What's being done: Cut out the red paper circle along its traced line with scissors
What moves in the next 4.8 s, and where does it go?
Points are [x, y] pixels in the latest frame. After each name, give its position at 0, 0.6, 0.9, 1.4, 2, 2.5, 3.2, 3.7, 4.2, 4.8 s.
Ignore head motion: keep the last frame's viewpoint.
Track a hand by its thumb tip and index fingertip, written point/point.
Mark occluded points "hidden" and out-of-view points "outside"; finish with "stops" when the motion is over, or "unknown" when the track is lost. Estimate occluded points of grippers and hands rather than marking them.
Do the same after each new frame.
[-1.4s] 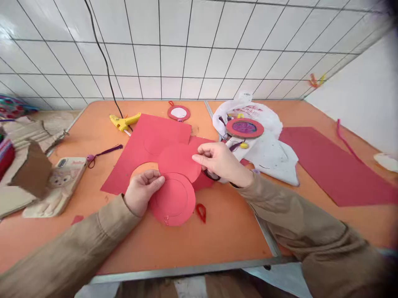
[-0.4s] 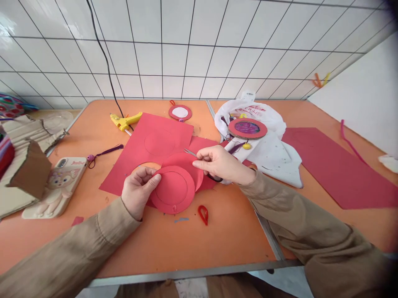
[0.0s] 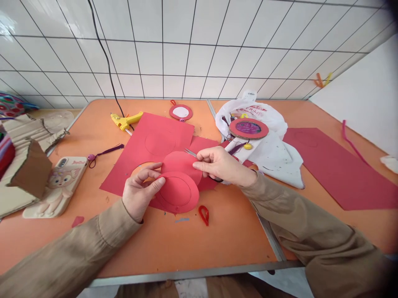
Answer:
red paper circle with traced inner ring: [175, 191] [172, 188] [172, 191] [168, 186] [169, 185] [173, 185] [172, 178] [165, 170] [164, 171] [169, 183]
plain red paper circle: [183, 164] [181, 164] [179, 163] [183, 163] [182, 158] [178, 166] [175, 184] [173, 196] stops
black-handled scissors: [203, 161] [202, 160] [200, 160] [202, 159] [208, 169] [201, 160] [200, 159] [202, 150] [205, 142] [195, 153]
left hand: [167, 178]/[161, 181] [163, 174]/[158, 176] [163, 173]/[157, 176] [160, 172]/[154, 173] [158, 171]/[152, 175] [161, 172]/[154, 175] [164, 177]/[160, 163] [160, 170]/[159, 173] [158, 173]/[158, 175] [164, 177]/[163, 176]
right hand: [192, 165]/[201, 170] [192, 167]/[202, 172] [189, 172]/[199, 172] [193, 168]/[207, 167] [194, 159]/[204, 162] [187, 172]/[193, 176] [186, 173]/[199, 179] unknown

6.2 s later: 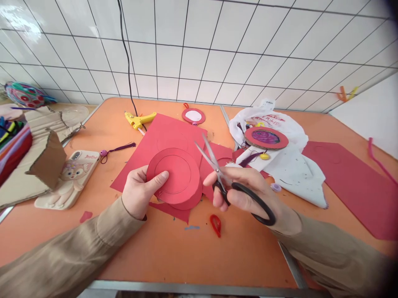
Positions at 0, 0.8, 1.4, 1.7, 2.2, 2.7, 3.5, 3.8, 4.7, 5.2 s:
red paper circle with traced inner ring: [173, 175] [180, 193] [188, 171] [182, 168] [165, 156] [168, 159] [169, 160] [168, 160] [175, 169] [166, 162]
black-handled scissors: [219, 173] [218, 156] [228, 158] [230, 161] [210, 209] [198, 215] [195, 214] stops
left hand: [170, 171]/[170, 172] [179, 185]/[179, 184] [191, 193]/[190, 191] [186, 186]/[182, 187] [175, 175]/[171, 172] [178, 180]/[176, 174] [180, 181]/[176, 174] [179, 179]/[177, 175] [180, 180]/[178, 177] [173, 175]/[174, 179]
right hand: [224, 193]/[208, 187] [205, 182]/[203, 163] [208, 177]/[213, 169] [215, 174]/[215, 170] [237, 233]/[200, 239] [225, 231]/[192, 240] [219, 231]/[189, 237] [221, 234]/[188, 236] [215, 233]/[186, 235] unknown

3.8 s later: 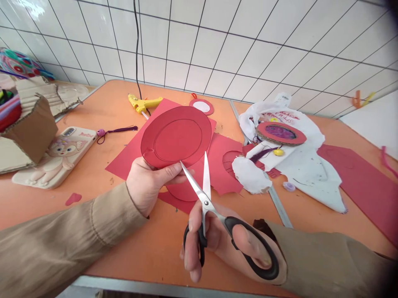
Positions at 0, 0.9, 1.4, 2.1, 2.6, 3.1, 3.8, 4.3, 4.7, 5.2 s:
red paper circle with traced inner ring: [177, 138] [184, 150] [175, 138] [170, 142] [168, 141] [166, 144] stops
left hand: [189, 161]/[185, 158] [190, 163]/[186, 161] [182, 154]/[182, 160] [177, 152]/[177, 152] [178, 158]/[174, 140] [175, 153]/[171, 138] [177, 154]/[170, 133] [175, 155]/[168, 132] [173, 152]/[166, 134] [174, 152]/[169, 136]
right hand: [243, 228]/[195, 229] [234, 226]/[194, 227] unknown

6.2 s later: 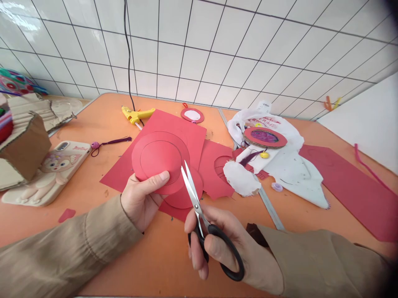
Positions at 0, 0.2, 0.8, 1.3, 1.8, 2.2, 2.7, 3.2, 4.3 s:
left hand: [171, 169]/[169, 156] [171, 169]/[168, 157] [171, 170]/[169, 157] [171, 170]/[168, 157] [163, 160]/[160, 159] [165, 165]/[161, 160] [166, 167]/[163, 162] [165, 167]/[163, 160] [165, 163]/[161, 159]
right hand: [202, 238]/[189, 233] [202, 235]/[190, 234] [202, 236]/[190, 235] [201, 237]/[190, 236] [196, 231]/[190, 231] [196, 230]/[191, 230] [195, 231]/[192, 231] [195, 229]/[193, 231] [200, 242]/[192, 231]

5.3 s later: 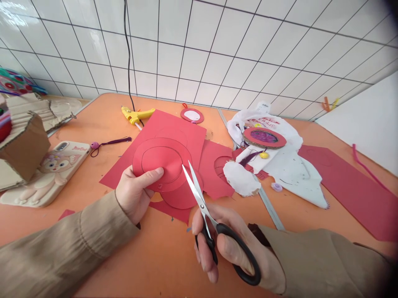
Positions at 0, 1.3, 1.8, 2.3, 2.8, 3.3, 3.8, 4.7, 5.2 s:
red paper circle with traced inner ring: [162, 165] [161, 170] [160, 169] [158, 170] [158, 170] stops
right hand: [216, 241]/[198, 235] [202, 235]/[192, 230] [193, 230]/[190, 230] [194, 229]/[192, 231] [195, 231]/[193, 232] [194, 230]/[194, 232] [200, 247]/[194, 234] [206, 239]/[195, 232] [205, 238]/[195, 230]

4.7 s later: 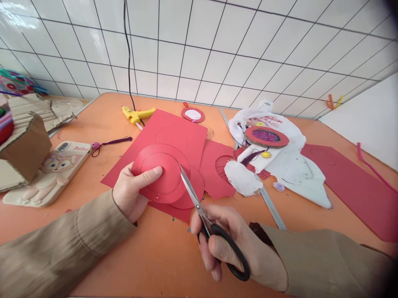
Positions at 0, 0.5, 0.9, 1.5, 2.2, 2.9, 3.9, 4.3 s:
left hand: [165, 165]/[165, 162] [167, 167]/[163, 162] [170, 170]/[163, 163] [168, 168]/[164, 164] [169, 171]/[165, 167] stops
right hand: [206, 240]/[196, 232] [206, 240]/[195, 230] [203, 231]/[194, 228] [203, 228]/[196, 233] [198, 226]/[195, 236] [200, 231]/[196, 236] [202, 231]/[196, 237] [201, 234]/[196, 240]

